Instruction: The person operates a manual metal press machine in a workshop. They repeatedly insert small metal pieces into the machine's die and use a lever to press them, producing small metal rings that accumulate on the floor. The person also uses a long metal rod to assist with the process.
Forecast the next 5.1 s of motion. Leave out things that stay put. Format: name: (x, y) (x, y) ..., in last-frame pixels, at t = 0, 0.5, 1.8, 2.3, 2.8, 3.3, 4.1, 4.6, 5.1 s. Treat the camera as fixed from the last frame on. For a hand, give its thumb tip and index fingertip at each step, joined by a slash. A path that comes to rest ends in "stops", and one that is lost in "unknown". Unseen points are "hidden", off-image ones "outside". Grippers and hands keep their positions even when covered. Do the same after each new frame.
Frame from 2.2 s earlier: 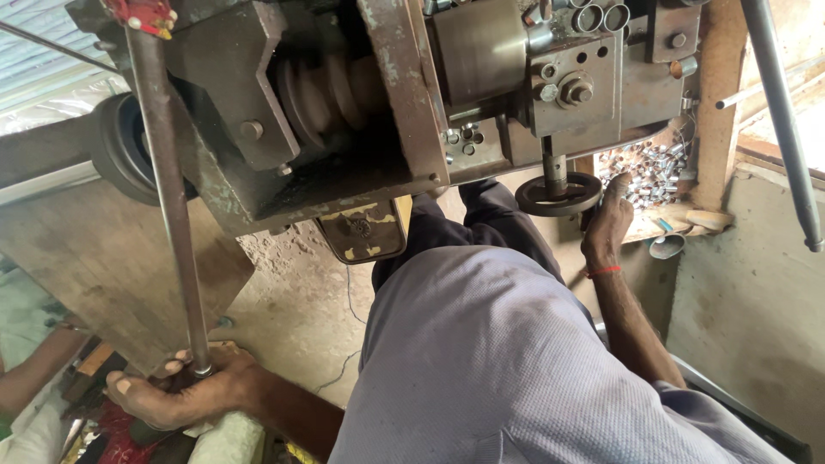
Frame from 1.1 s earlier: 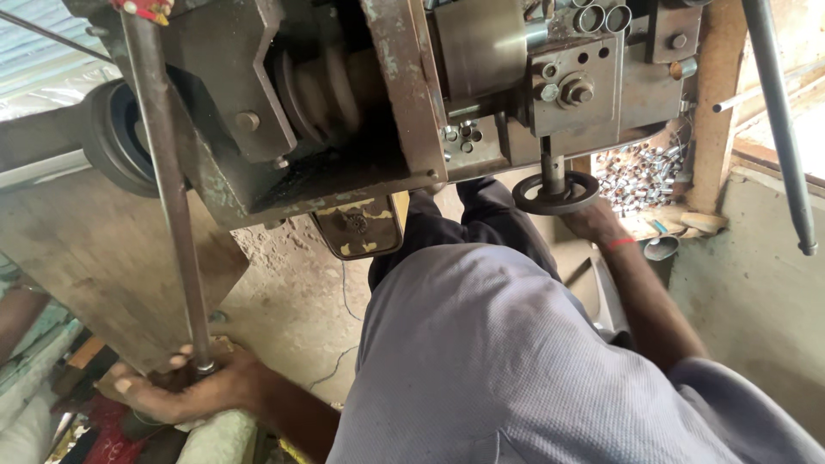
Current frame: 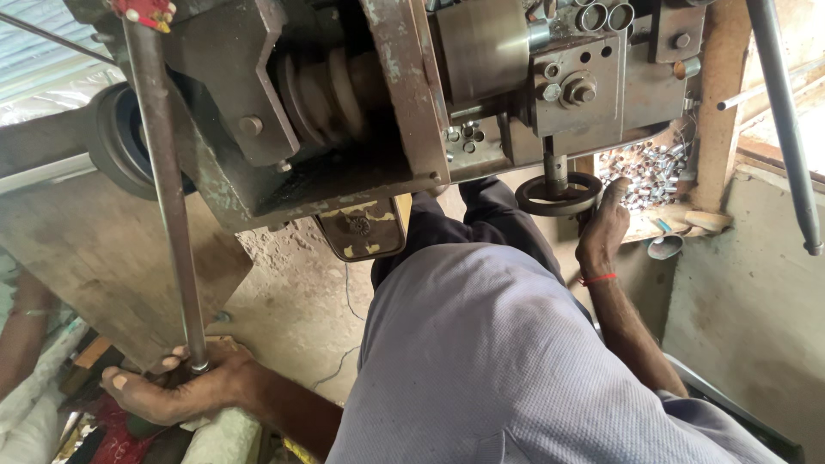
left hand: (162, 345)/(129, 378) (160, 367)/(131, 379) (176, 348)/(123, 385) (173, 349)/(123, 383) (166, 350)/(128, 381) (181, 352)/(142, 382) (177, 351)/(120, 391) stops
right hand: (630, 183)/(582, 205) (631, 176)/(594, 215) (573, 219)/(558, 220) (609, 189)/(573, 192) (635, 180)/(598, 217) (533, 208)/(527, 214) (531, 202)/(529, 205) (526, 216)/(520, 226) (633, 181)/(582, 201)

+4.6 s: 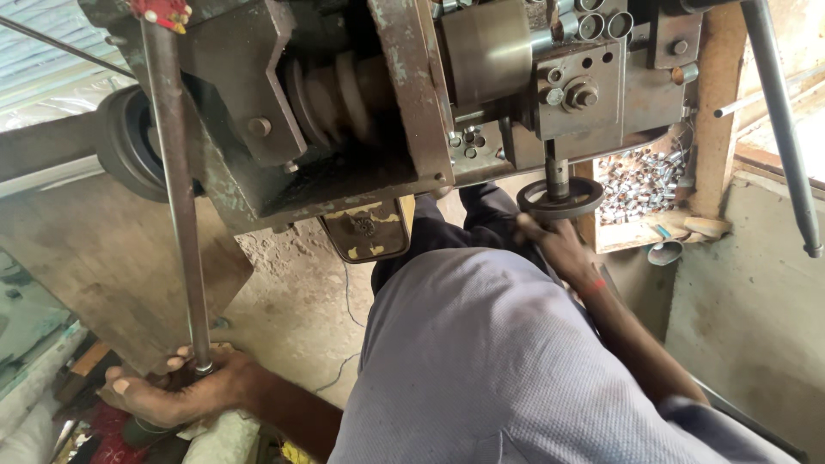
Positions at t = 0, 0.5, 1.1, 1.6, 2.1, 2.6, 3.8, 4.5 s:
left hand: (176, 353)/(123, 385) (175, 350)/(125, 381) (176, 351)/(129, 381) (180, 351)/(126, 385) (175, 352)/(122, 383) (213, 342)/(130, 385) (188, 351)/(135, 387) (186, 354)/(131, 392)
right hand: (526, 219)/(520, 229) (632, 185)/(582, 205) (581, 204)/(551, 227) (547, 231)/(531, 232) (521, 218)/(522, 213) (570, 205)/(552, 226) (520, 204)/(521, 197) (544, 204)/(542, 202)

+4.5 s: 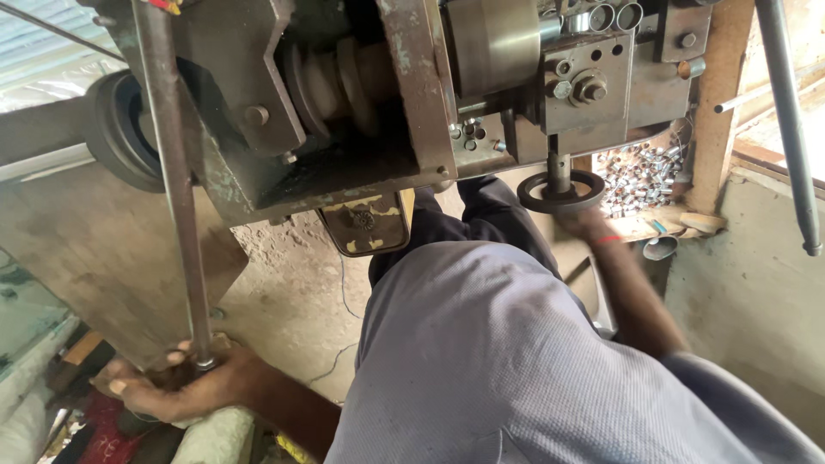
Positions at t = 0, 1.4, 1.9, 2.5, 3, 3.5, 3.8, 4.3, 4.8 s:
left hand: (178, 347)/(121, 386) (174, 343)/(119, 377) (170, 341)/(114, 375) (177, 346)/(120, 385) (161, 347)/(107, 377) (172, 345)/(115, 378) (171, 343)/(116, 375) (171, 347)/(117, 379) (172, 351)/(116, 387)
right hand: (542, 197)/(540, 195) (634, 176)/(595, 214) (546, 191)/(541, 192) (534, 195)/(531, 189) (518, 214)/(519, 225) (626, 182)/(582, 204) (633, 180)/(583, 203) (533, 206)/(530, 214) (521, 210)/(516, 204)

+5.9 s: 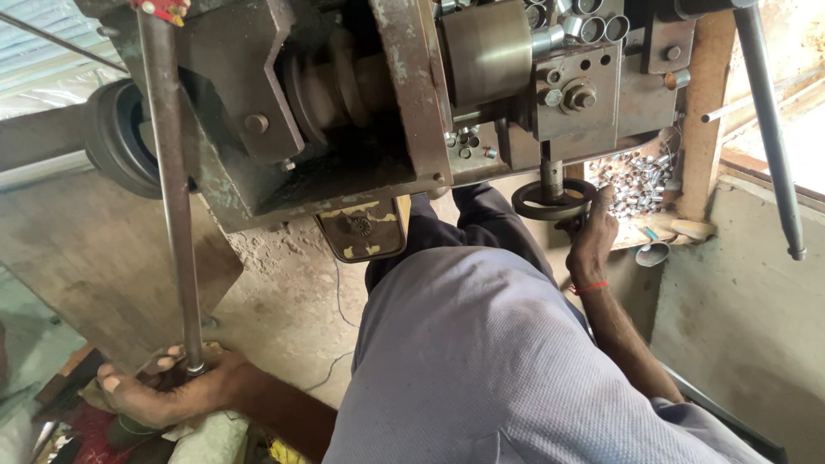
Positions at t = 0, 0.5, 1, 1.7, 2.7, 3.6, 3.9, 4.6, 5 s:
left hand: (184, 346)/(111, 383) (170, 349)/(117, 376) (167, 352)/(119, 384) (172, 354)/(125, 389) (172, 353)/(120, 381) (183, 350)/(123, 389) (171, 355)/(117, 389) (176, 353)/(117, 387) (166, 355)/(116, 386)
right hand: (613, 191)/(572, 194) (624, 182)/(573, 198) (509, 200)/(511, 211) (548, 203)/(541, 198) (630, 193)/(581, 210) (511, 210)/(513, 213) (562, 227)/(555, 235) (572, 215)/(559, 213) (588, 201)/(558, 207)

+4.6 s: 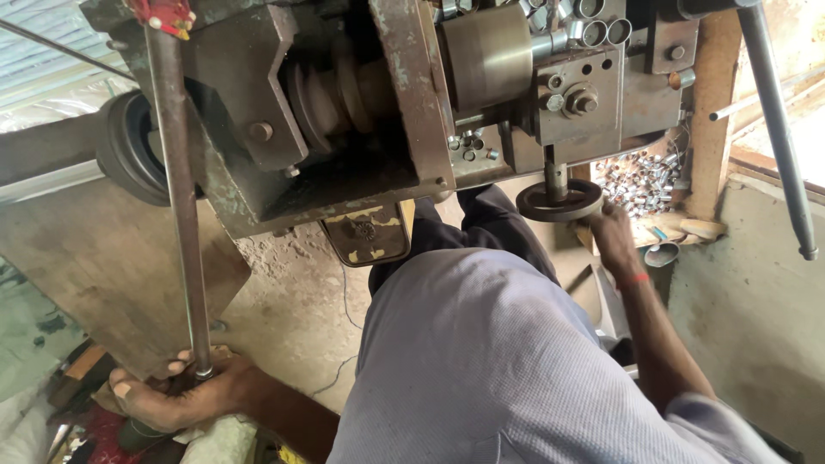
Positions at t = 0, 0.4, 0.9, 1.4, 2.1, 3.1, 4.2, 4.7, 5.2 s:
left hand: (181, 355)/(123, 388) (171, 357)/(122, 388) (197, 346)/(124, 388) (194, 346)/(128, 386) (182, 359)/(132, 391) (176, 354)/(126, 388) (175, 357)/(120, 387) (185, 359)/(130, 391) (167, 358)/(118, 389)
right hand: (574, 213)/(561, 212) (590, 200)/(560, 205) (628, 185)/(579, 204) (549, 214)/(542, 213) (553, 204)/(540, 200) (618, 192)/(576, 197) (563, 198)/(558, 212) (548, 206)/(540, 200) (537, 208)/(533, 201)

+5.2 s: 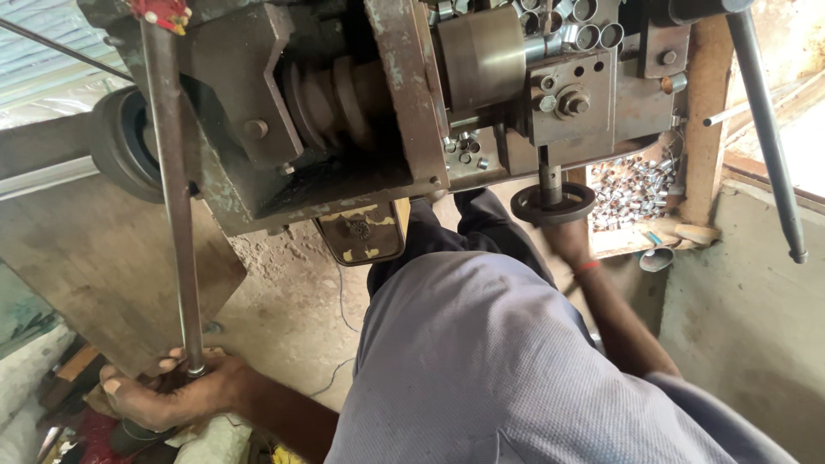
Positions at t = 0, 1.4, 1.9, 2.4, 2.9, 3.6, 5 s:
left hand: (168, 356)/(119, 387) (175, 355)/(129, 384) (187, 361)/(137, 395) (171, 352)/(120, 384) (173, 351)/(127, 380) (174, 354)/(123, 385) (171, 354)/(121, 387)
right hand: (537, 211)/(533, 204) (526, 207)/(522, 205) (550, 206)/(537, 198) (563, 206)/(558, 198) (615, 191)/(572, 197) (608, 189)/(576, 221) (513, 227)/(513, 242)

